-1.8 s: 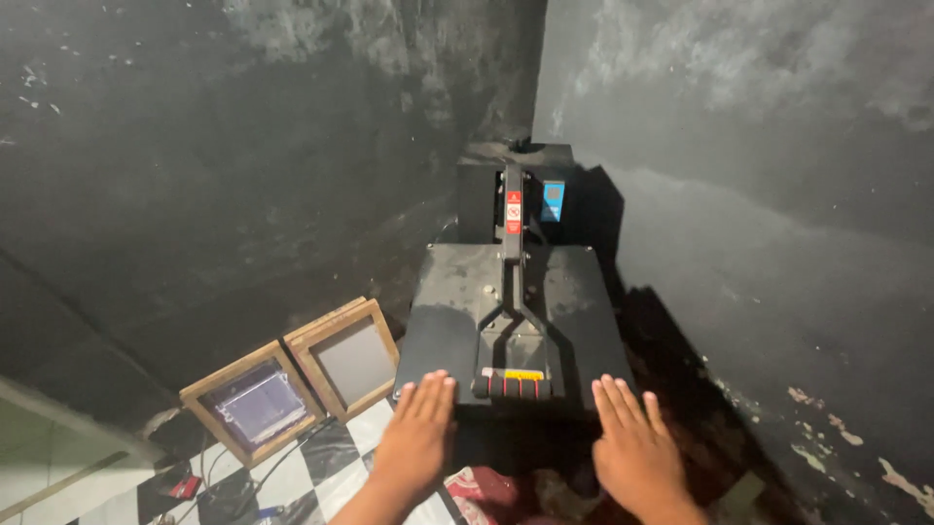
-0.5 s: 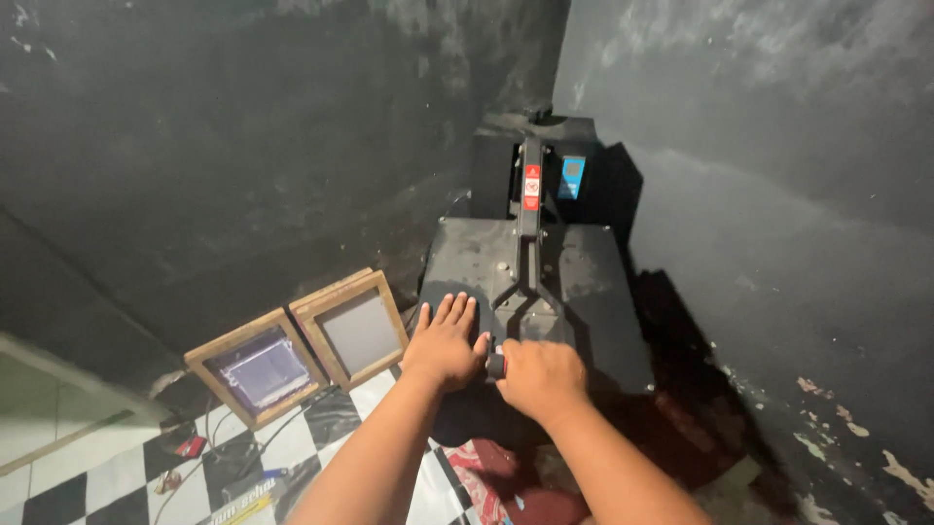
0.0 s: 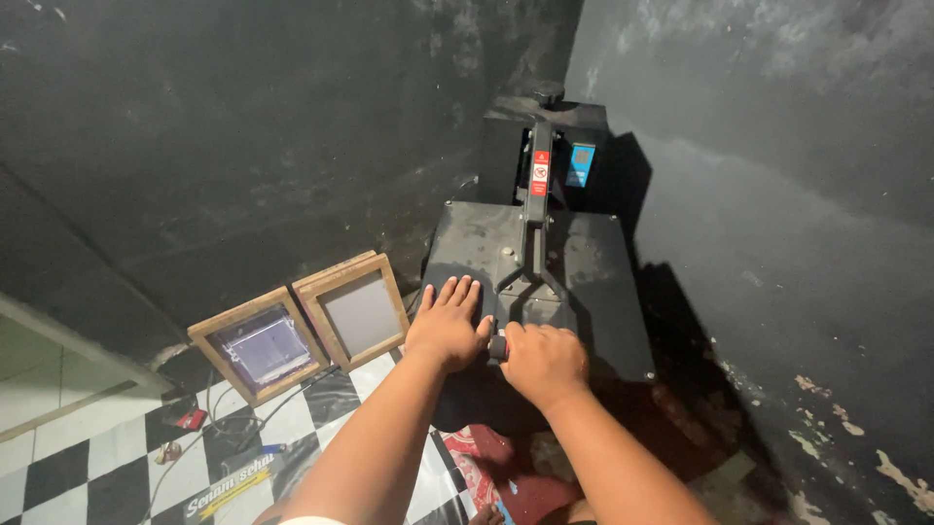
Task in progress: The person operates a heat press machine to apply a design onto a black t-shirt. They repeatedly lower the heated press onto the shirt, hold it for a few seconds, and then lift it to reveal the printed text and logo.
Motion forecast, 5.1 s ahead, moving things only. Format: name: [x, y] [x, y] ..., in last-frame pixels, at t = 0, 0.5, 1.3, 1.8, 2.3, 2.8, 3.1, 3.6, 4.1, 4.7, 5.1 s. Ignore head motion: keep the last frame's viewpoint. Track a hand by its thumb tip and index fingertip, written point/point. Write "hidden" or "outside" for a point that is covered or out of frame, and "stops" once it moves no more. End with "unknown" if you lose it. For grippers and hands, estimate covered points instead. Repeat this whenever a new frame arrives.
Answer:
left hand: [491, 318]/[474, 287] [493, 318]/[477, 286] [493, 318]/[480, 276] [491, 318]/[479, 284] [493, 317]/[480, 283] [493, 320]/[480, 287] [495, 320]/[482, 286] [492, 316]/[480, 283] [576, 365]/[554, 360] [551, 361]/[542, 368] [557, 361]/[544, 365]
right hand: [517, 344]/[519, 349] [524, 341]/[521, 350] [521, 345]/[520, 350] [516, 362]/[505, 333] [574, 335]/[577, 301] [572, 342]/[578, 308] [573, 349]/[579, 317] [574, 336]/[576, 300] [570, 327]/[578, 295] stops

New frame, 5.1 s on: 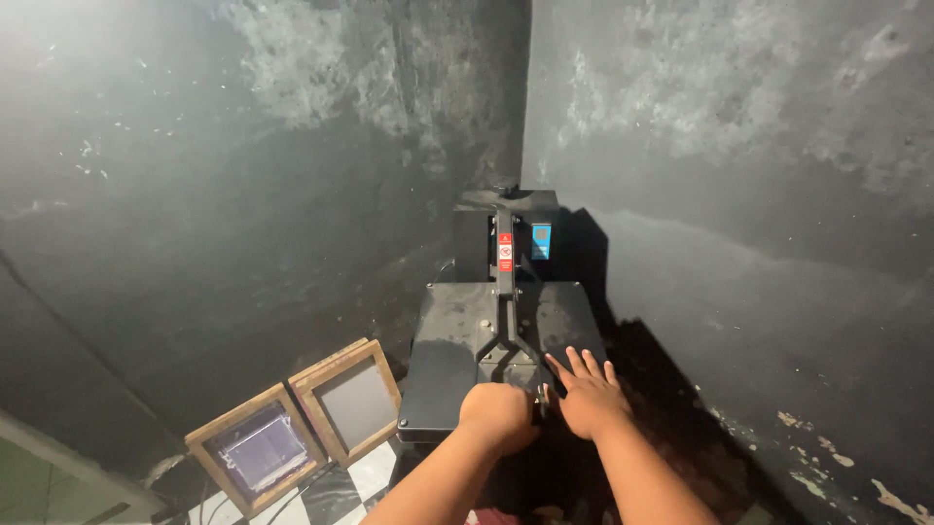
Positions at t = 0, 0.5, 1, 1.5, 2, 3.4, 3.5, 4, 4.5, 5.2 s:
left hand: [532, 417]/[523, 423] [529, 415]/[526, 413] [533, 414]/[529, 411] [533, 412]/[526, 412] [541, 408]/[537, 367] [467, 409]/[464, 382] [481, 427]/[480, 387] [469, 382]/[457, 352] [461, 412]/[457, 371] [463, 396]/[453, 367]
right hand: [541, 384]/[550, 354] [544, 385]/[557, 342] [545, 384]/[552, 353] [545, 384]/[549, 355] [547, 386]/[552, 343] [555, 391]/[551, 376] [550, 425]/[534, 383] [557, 388]/[553, 358] [550, 437]/[562, 373] [492, 437]/[490, 384]

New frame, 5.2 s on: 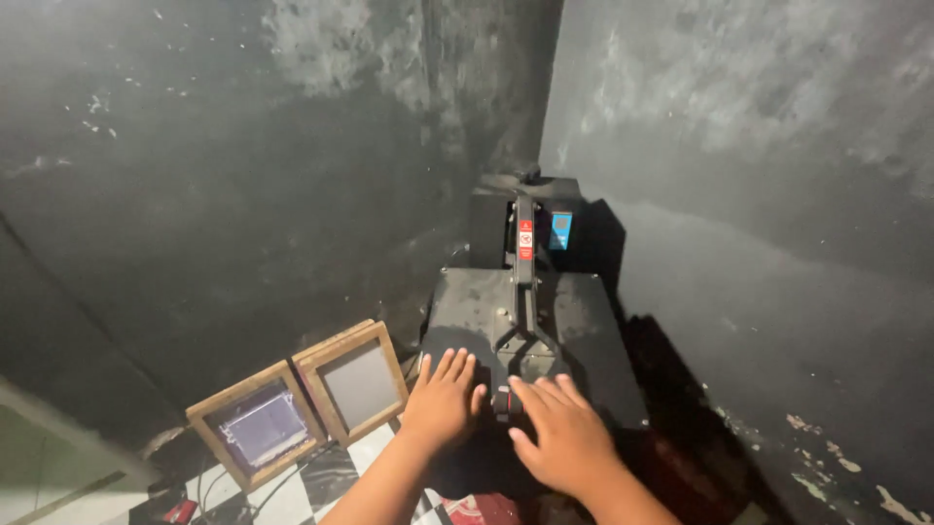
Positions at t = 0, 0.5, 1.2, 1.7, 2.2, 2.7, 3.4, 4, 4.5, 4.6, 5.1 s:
black heat press lid with lever handle: [525, 338] [524, 343] [524, 334] [534, 330] [548, 260] stops
left hand: [480, 388]/[470, 357] [476, 383]/[466, 355] [477, 371]/[467, 344] [435, 369]/[439, 354] [442, 239]/[438, 242] [471, 395]/[464, 366] [470, 408]/[466, 381] [462, 421]/[463, 395] stops
right hand: [513, 432]/[512, 379] [515, 418]/[520, 403] [630, 403]/[623, 376] [651, 380]/[632, 370] [671, 253]/[658, 254] [579, 395]/[576, 370] [572, 408]/[552, 383] [573, 424]/[553, 397] stops

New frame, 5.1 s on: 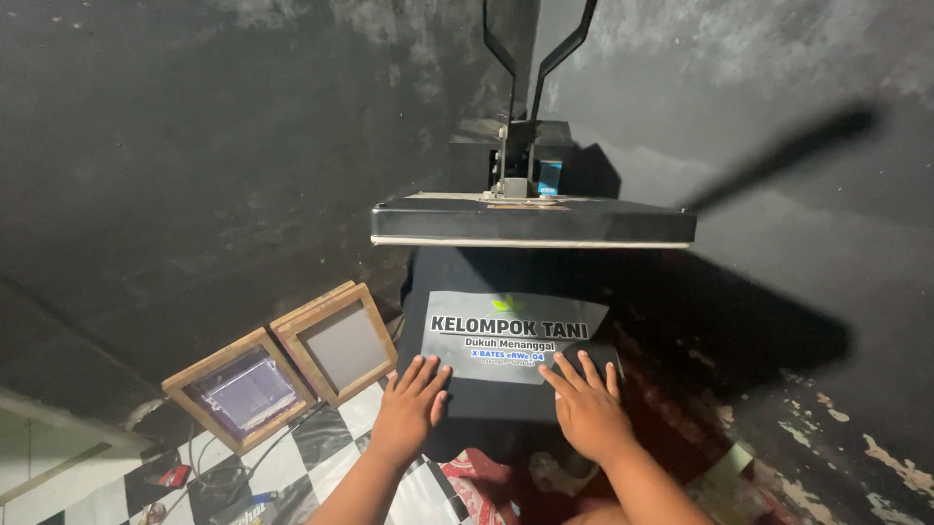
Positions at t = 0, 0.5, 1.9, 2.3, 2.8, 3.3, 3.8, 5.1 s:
black heat press lid with lever handle: [531, 220] [531, 220] [528, 224] [527, 242] [515, 301] stops
left hand: [442, 395]/[448, 368] [444, 394]/[447, 367] [396, 192]/[359, 222] [365, 243]/[384, 253] [388, 355]/[383, 395] [389, 374]/[386, 407] [393, 377]/[386, 395] [430, 336]/[411, 309]
right hand: [560, 396]/[541, 368] [560, 397]/[542, 370] [681, 200]/[699, 212] [675, 234]/[693, 263] [638, 355]/[654, 389] [630, 381]/[647, 403] [629, 380]/[640, 403] [594, 340]/[611, 313]

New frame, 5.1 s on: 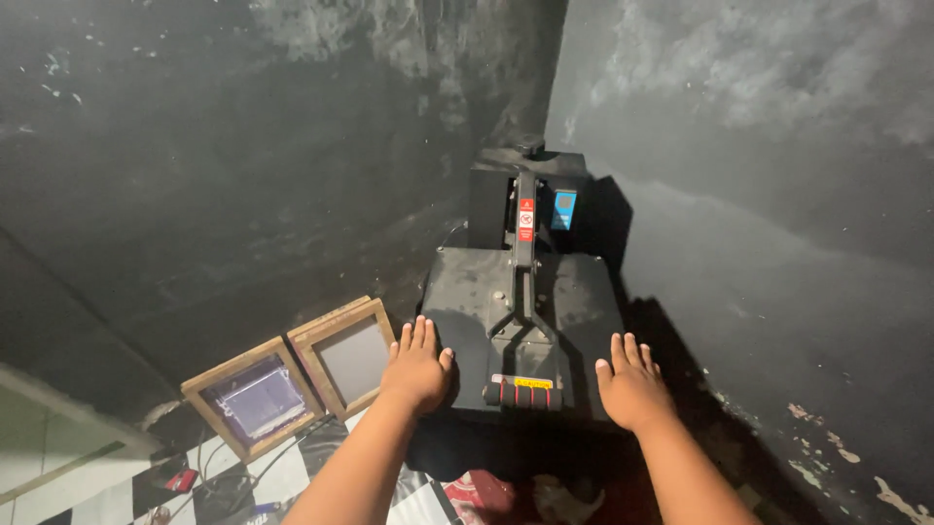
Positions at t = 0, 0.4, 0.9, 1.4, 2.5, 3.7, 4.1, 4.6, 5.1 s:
left hand: [445, 347]/[427, 321] [525, 437]/[518, 391] [445, 418]/[435, 375] [473, 446]/[481, 392] [442, 348]/[431, 321] [456, 351]/[444, 326] [462, 350]/[450, 326] stops
right hand: [602, 360]/[619, 336] [524, 445]/[518, 406] [614, 434]/[617, 385] [593, 451]/[591, 396] [604, 361]/[620, 334] [604, 357]/[617, 336] [582, 360]/[593, 336] stops

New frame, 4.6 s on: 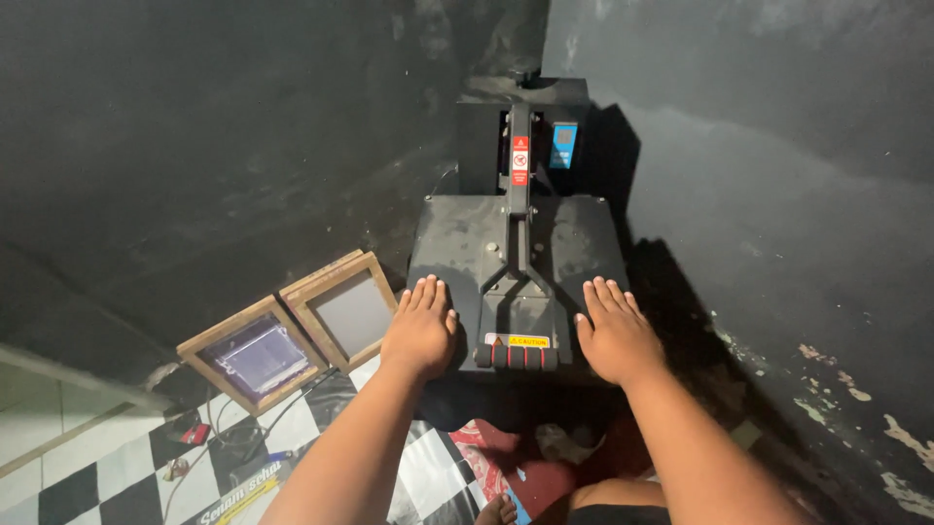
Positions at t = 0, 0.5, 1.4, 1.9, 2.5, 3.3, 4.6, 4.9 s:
black heat press lid with lever handle: [518, 274] [519, 277] [516, 277] [507, 281] [493, 287] [491, 289] [497, 290] [500, 288]
left hand: [452, 311]/[440, 286] [453, 312]/[441, 285] [466, 316]/[449, 288] [462, 318]/[446, 271] [455, 317]/[441, 284] [456, 317]/[443, 285] [452, 316]/[438, 265] [460, 312]/[449, 276]
right hand: [578, 317]/[588, 288] [578, 318]/[588, 289] [575, 329]/[568, 294] [584, 315]/[590, 272] [489, 365]/[502, 371] stops

